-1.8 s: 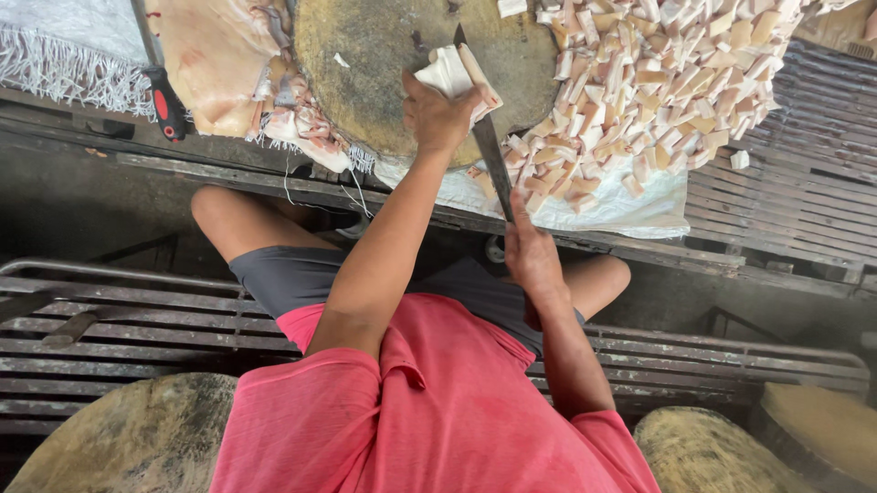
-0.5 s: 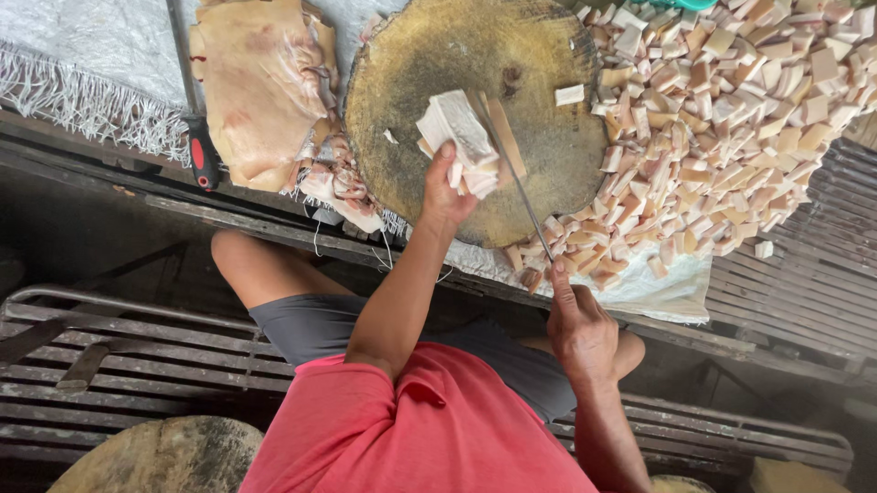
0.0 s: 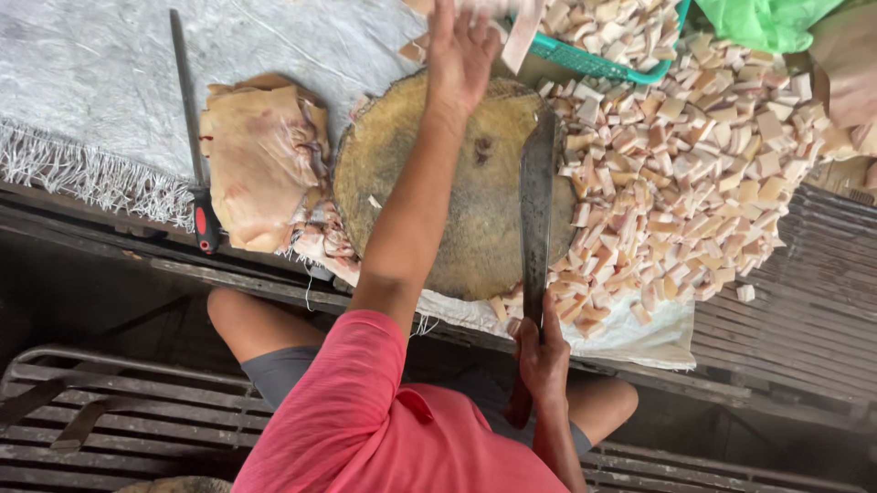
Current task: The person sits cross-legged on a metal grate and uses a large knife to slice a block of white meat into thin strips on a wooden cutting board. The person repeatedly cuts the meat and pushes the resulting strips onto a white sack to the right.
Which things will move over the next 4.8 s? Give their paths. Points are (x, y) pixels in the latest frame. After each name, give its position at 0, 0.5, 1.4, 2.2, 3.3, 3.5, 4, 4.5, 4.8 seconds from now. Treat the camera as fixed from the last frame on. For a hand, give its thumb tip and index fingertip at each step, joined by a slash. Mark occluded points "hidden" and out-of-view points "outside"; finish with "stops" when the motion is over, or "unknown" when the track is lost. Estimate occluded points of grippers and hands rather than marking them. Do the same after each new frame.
large knife: (536, 240) (459, 262) (403, 227) (539, 251) (504, 269) (510, 261) (477, 259) (467, 251) (485, 246)
bunch of white pork fat strips: (500, 19) (464, 55) (464, 55) hidden hidden hidden hidden hidden hidden
pink and white pork slab: (260, 153) (260, 153) (266, 157) (475, 199) (486, 216) (487, 219) (465, 233) (460, 240) (400, 254)
left hand: outside (298, 187)/(290, 174) (255, 166)/(252, 161) (455, 250)/(463, 236) (456, 256)/(437, 224) (449, 250)/(437, 226) (425, 268)/(408, 244) (417, 269)/(406, 249) (397, 258)/(404, 228)
right hand: (529, 328)/(549, 297) (470, 325)/(478, 285) (410, 293)/(424, 255) (524, 349)/(546, 318) (520, 363)/(531, 325) (519, 353)/(534, 321) (493, 343)/(505, 309) (485, 338)/(497, 301) (502, 335)/(513, 301)

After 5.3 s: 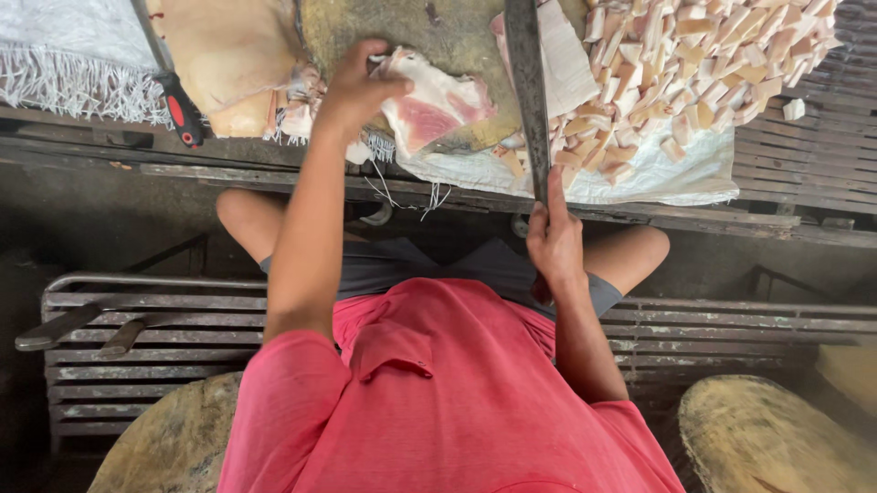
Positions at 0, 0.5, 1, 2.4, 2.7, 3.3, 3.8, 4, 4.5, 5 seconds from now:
large knife: (532, 103) (504, 92) (490, 106) (502, 95) (477, 90) (519, 103) (554, 113) (597, 115) (611, 126) (491, 130)
pink and white pork slab: (429, 100) (421, 105) (414, 106) (436, 99) (438, 95) (435, 94) (472, 83) (499, 79) (514, 71) (514, 71)
cut half of pork slab: (554, 58) (554, 58) (554, 58) (554, 58) (554, 58) (554, 58) (554, 58) (554, 58) (577, 55) outside
left hand: (411, 84)/(386, 42) (396, 104)/(352, 58) (401, 107)/(373, 59) (435, 114)/(397, 67) (435, 117)/(402, 76) (436, 118)/(399, 78) (474, 105)/(443, 48) (480, 80)/(468, 26) (540, 41)/(533, 22) outside
right hand: (541, 207)/(562, 164) (533, 204)/(544, 162) (524, 219)/(532, 175) (519, 201)/(534, 160) (506, 204)/(514, 162) (510, 206)/(517, 171) (551, 219)/(575, 177) (580, 215)/(610, 172) (585, 209)/(619, 173) (520, 231)/(533, 187)

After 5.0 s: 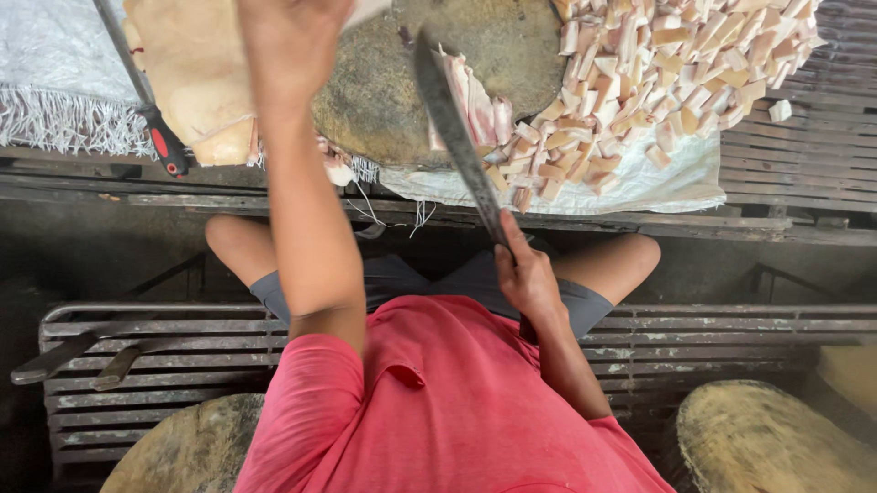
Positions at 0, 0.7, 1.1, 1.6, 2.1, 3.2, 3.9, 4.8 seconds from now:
large knife: (463, 153) (470, 113) (443, 115) (430, 114) (435, 121) (653, 131) (431, 110) (649, 130)
cut half of pork slab: (359, 11) (379, 121) (372, 129) (374, 141) (374, 141) (385, 134) (388, 142) (393, 137)
left hand: outside (386, 139)/(310, 106) (381, 152)/(342, 122) (377, 165)/(339, 139) (377, 155)/(343, 130) (399, 155)/(353, 123) (397, 162)/(361, 133) (400, 162)/(360, 132)
right hand: (500, 250)/(508, 207) (495, 210)/(505, 167) (484, 212)/(485, 173) (480, 219)/(478, 177) (487, 233)/(487, 188) (547, 222)/(578, 198) (488, 226)/(484, 185) (551, 231)/(542, 222)

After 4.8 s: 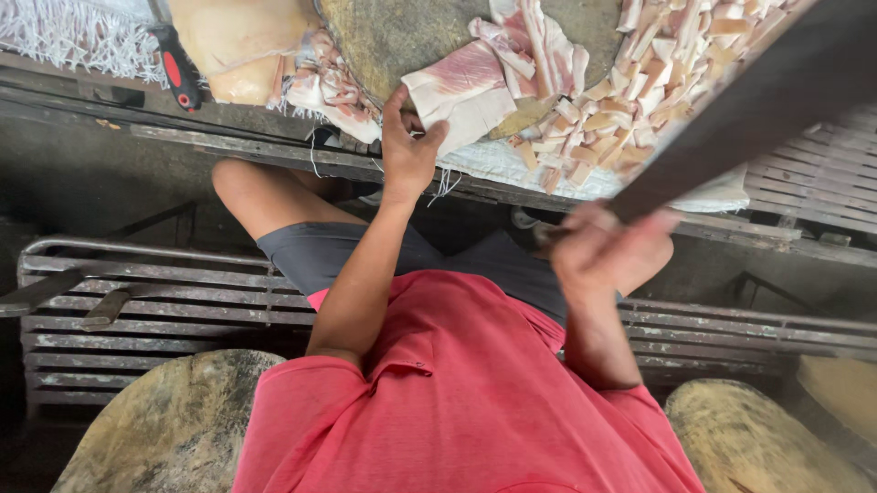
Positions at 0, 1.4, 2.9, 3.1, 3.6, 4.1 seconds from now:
large knife: (733, 123) (657, 85) (566, 121) (543, 129) (503, 108) (561, 136)
cut half of pork slab: (459, 96) (447, 77) (480, 49) (485, 42) (463, 59) (449, 59)
left hand: (443, 126)/(404, 89) (442, 105)/(402, 64) (502, 54)/(445, 26) (510, 58)/(444, 11) (451, 58)/(448, 53) (463, 82)/(446, 40)
right hand: (604, 216)/(599, 206) (537, 185)/(553, 141) (567, 214)/(585, 174) (554, 214)/(569, 175) (541, 223)/(551, 182) (564, 214)/(579, 173)

